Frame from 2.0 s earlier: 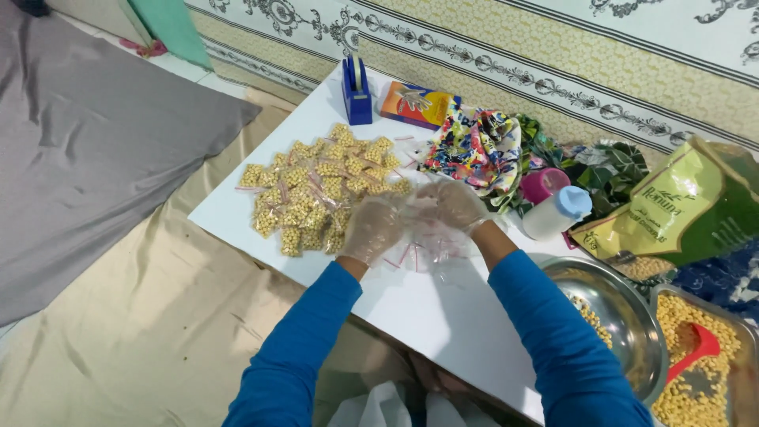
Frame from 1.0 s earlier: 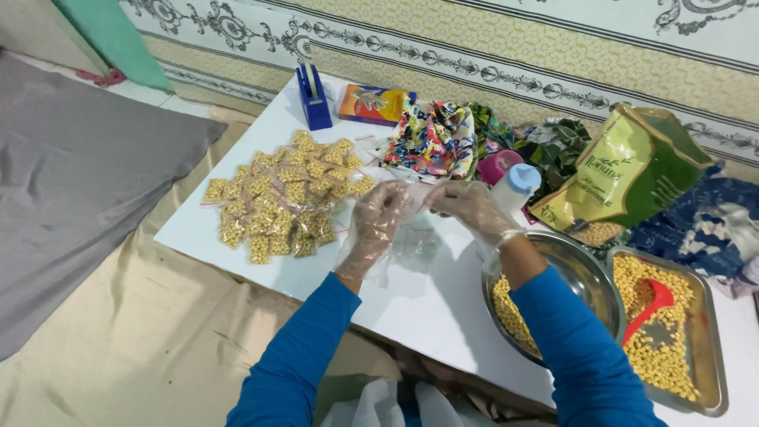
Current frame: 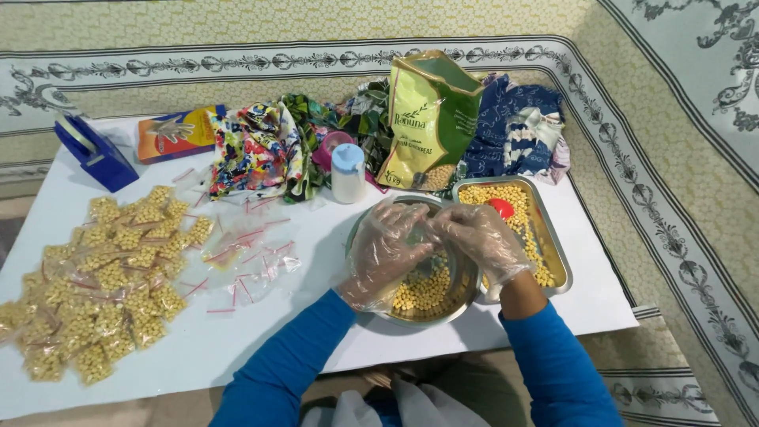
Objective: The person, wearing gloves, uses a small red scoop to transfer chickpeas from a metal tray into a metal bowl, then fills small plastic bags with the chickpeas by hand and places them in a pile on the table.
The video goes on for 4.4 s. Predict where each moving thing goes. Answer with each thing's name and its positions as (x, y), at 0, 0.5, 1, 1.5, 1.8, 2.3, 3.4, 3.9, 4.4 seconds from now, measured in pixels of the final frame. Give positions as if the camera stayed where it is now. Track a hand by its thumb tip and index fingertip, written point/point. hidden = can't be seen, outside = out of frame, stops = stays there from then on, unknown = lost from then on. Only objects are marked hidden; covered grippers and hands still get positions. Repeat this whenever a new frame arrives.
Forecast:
small clear zip bag: (423, 227) (418, 228) (417, 230) (410, 232) (407, 233) (395, 232) (402, 231) stops
left hand: (433, 251)/(423, 210) (428, 239)/(423, 209) (410, 222)/(407, 218) (415, 243)/(413, 213) (417, 246)/(413, 214) (409, 223)/(395, 195) (418, 235)/(414, 212) (418, 239)/(408, 218) (423, 238)/(416, 210)
right hand: (432, 228)/(432, 235) (409, 232)/(412, 231) (430, 226)/(429, 221) (404, 230)/(404, 231) (411, 228)/(409, 227) (408, 234)/(409, 226) (421, 261)/(413, 273) (409, 229)/(398, 224) (428, 254)/(423, 238)

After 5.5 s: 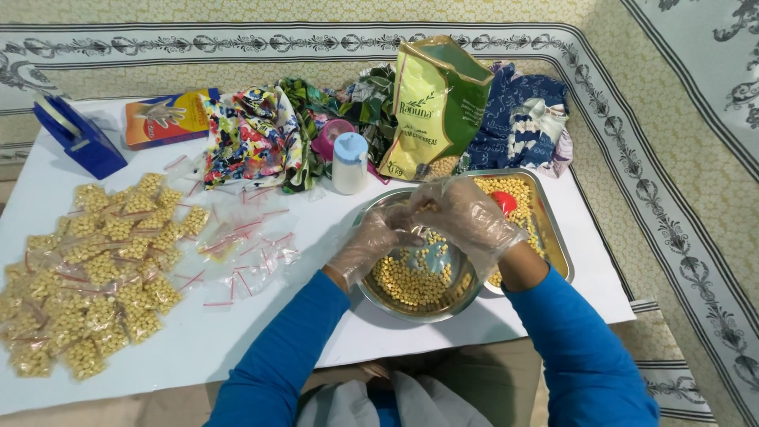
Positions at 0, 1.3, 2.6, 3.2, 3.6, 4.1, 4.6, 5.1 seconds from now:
left hand: (437, 246)/(429, 213) (416, 228)/(429, 214) (414, 220)/(409, 194) (417, 225)/(412, 194) (420, 227)/(413, 193) (425, 230)/(418, 199) (416, 222)/(414, 197) (414, 225)/(415, 194)
right hand: (410, 219)/(403, 211) (422, 217)/(419, 216) (406, 265)/(409, 234) (408, 274)/(407, 264) (430, 217)/(425, 211) (405, 207)/(396, 202) (423, 218)/(423, 208) (421, 291)/(413, 268)

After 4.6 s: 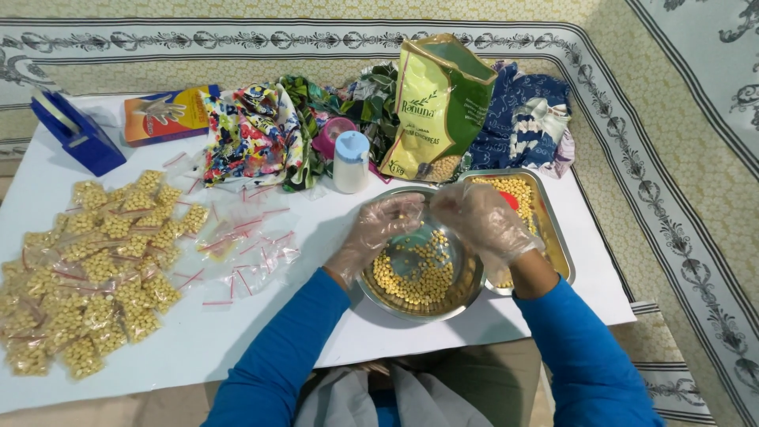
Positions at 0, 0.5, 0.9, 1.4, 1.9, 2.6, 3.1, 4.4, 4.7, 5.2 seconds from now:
small clear zip bag: (403, 217) (404, 217) (404, 221) (407, 225) (409, 225) (411, 229) (405, 217) (405, 228) (408, 231) (411, 241)
left hand: (419, 223)/(418, 198) (418, 226)/(419, 195) (422, 236)/(422, 200) (436, 250)/(438, 212) (438, 248)/(442, 209) (412, 206)/(433, 210) (417, 214)/(428, 199) (451, 245)/(434, 226) (455, 252)/(437, 229) (422, 265)/(424, 245)
right hand: (427, 219)/(426, 209) (423, 292)/(415, 269) (445, 251)/(437, 240) (424, 217)/(410, 209) (420, 213)/(406, 207) (426, 219)/(420, 207) (434, 232)/(438, 223) (421, 225)/(412, 217) (416, 227)/(407, 216) (410, 234)/(406, 220)

